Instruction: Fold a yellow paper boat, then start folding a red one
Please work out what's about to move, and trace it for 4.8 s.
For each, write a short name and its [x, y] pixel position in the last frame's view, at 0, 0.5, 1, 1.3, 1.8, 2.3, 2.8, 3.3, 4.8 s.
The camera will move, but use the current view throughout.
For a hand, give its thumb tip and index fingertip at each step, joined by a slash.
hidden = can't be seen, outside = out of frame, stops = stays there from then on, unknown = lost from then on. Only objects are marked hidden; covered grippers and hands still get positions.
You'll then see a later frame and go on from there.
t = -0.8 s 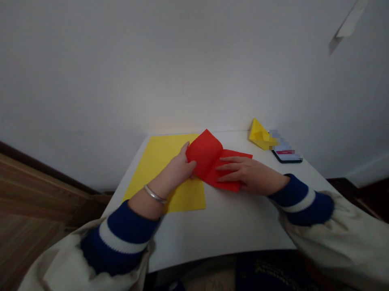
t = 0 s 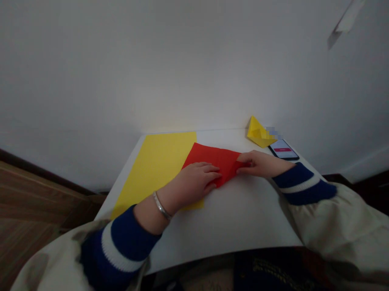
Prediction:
red paper sheet: [211, 163] [212, 162] [213, 159] [214, 158] [214, 159] [214, 159] [215, 159] [214, 158] [211, 154]
left hand: [217, 184]/[224, 177] [222, 182]/[223, 182] [227, 178]/[221, 179] [225, 179]/[227, 171] [222, 177]/[226, 171] [227, 180]/[225, 162] [228, 180]/[223, 163] [225, 176]/[225, 161] [222, 172]/[220, 157]
right hand: [235, 172]/[234, 175] [230, 160]/[234, 162] [229, 159]/[232, 159] [230, 159]/[232, 158] [230, 159]/[232, 157] [230, 158]/[233, 158] [230, 157]/[233, 157] [231, 154]/[228, 151] [225, 172]/[220, 173]

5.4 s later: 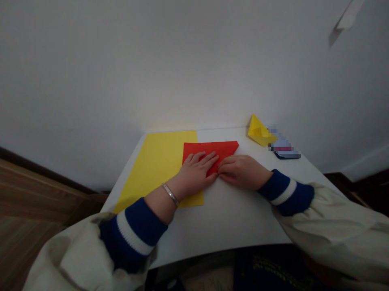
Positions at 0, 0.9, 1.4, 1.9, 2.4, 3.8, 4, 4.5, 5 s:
left hand: [218, 174]/[218, 157] [218, 173]/[220, 157] [217, 175]/[219, 159] [216, 178]/[219, 160] [218, 176]/[217, 157] [208, 164]/[208, 167] [205, 164]/[204, 168] [194, 161]/[195, 163] [202, 163]/[203, 164]
right hand: [222, 175]/[220, 176] [221, 169]/[225, 170] [228, 158]/[234, 161] [233, 155]/[239, 156] [229, 163]/[229, 163] [231, 160]/[227, 160] [235, 157]/[231, 157] [239, 153]/[237, 152] [224, 162]/[220, 162]

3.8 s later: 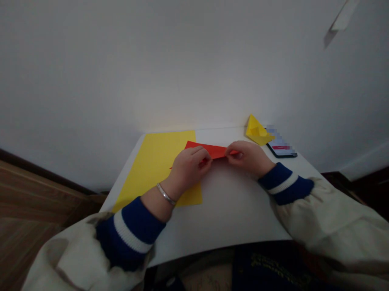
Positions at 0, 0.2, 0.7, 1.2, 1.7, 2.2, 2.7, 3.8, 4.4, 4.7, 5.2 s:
red paper sheet: [210, 151] [209, 152] [205, 149] [208, 148] [211, 146] [207, 145] [214, 122] [213, 159] [218, 162] [214, 161] [213, 162]
left hand: [208, 160]/[207, 163] [205, 160]/[204, 164] [194, 158]/[194, 159] [201, 159]/[202, 161] [192, 157]/[193, 158] [199, 155]/[202, 154] [198, 142]/[203, 150] [193, 152]/[179, 129] [209, 172]/[209, 155] [204, 167]/[205, 153] [205, 167]/[206, 153]
right hand: [230, 156]/[227, 156] [235, 154]/[230, 154] [238, 149]/[237, 149] [224, 157]/[220, 158] [234, 148]/[227, 148] [231, 150]/[225, 144] [225, 153]/[227, 135] [228, 153]/[225, 143] [235, 154]/[227, 143] [235, 159]/[220, 150] [231, 168]/[226, 170]

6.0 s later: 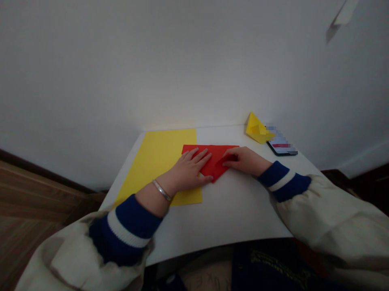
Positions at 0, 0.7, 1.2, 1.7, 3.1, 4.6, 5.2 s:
red paper sheet: [215, 160] [213, 153] [215, 139] [208, 125] [207, 146] [215, 153] [216, 151]
left hand: [213, 179]/[210, 155] [211, 170]/[214, 157] [196, 146]/[203, 141] [197, 142]/[200, 135] unknown
right hand: [223, 164]/[222, 164] [228, 152]/[227, 153] [227, 153]/[229, 133] [224, 151]/[219, 145] [227, 158]/[229, 158] [227, 157]/[229, 150] [230, 154]/[231, 141]

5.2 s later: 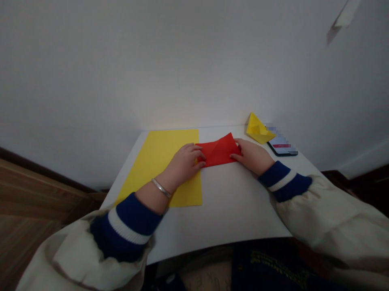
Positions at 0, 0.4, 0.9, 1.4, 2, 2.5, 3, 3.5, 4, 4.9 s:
red paper sheet: [217, 151] [216, 147] [216, 146] [215, 146] [216, 147] [213, 149] [214, 147] [215, 142] [214, 147] [214, 152]
left hand: [203, 162]/[204, 161] [206, 160]/[211, 157] [214, 164]/[218, 159] [215, 156]/[212, 156] [211, 154]/[206, 157] [202, 156]/[201, 159] [203, 152]/[204, 155] [209, 153]/[206, 156] [207, 158]/[206, 159] [195, 157]/[195, 159]
right hand: [231, 154]/[232, 141] [220, 162]/[216, 163] [222, 157]/[222, 158] [221, 156]/[219, 156] [227, 153]/[225, 154] [234, 153]/[231, 153] [227, 149]/[223, 148] [218, 153]/[214, 155] [219, 155]/[217, 159] [229, 154]/[227, 156]

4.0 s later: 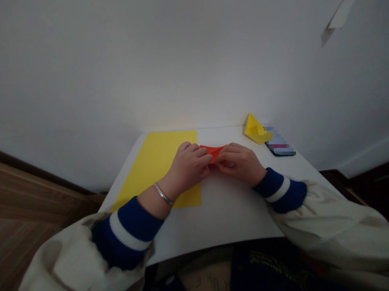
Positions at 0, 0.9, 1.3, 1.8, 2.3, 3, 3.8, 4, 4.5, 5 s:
left hand: [207, 164]/[206, 165] [195, 163]/[195, 165] [190, 162]/[190, 164] [195, 154]/[193, 162] [196, 161]/[192, 160] [202, 171]/[208, 159] [197, 157]/[186, 133] [193, 157]/[180, 132] [202, 167]/[208, 161] [206, 178]/[211, 170]
right hand: [219, 162]/[217, 165] [229, 160]/[226, 163] [231, 159]/[229, 161] [227, 160]/[225, 162] [227, 159]/[222, 151] [228, 162]/[220, 160] [230, 182]/[206, 173] [228, 181]/[207, 175] [226, 181]/[211, 180] [224, 171]/[220, 171]

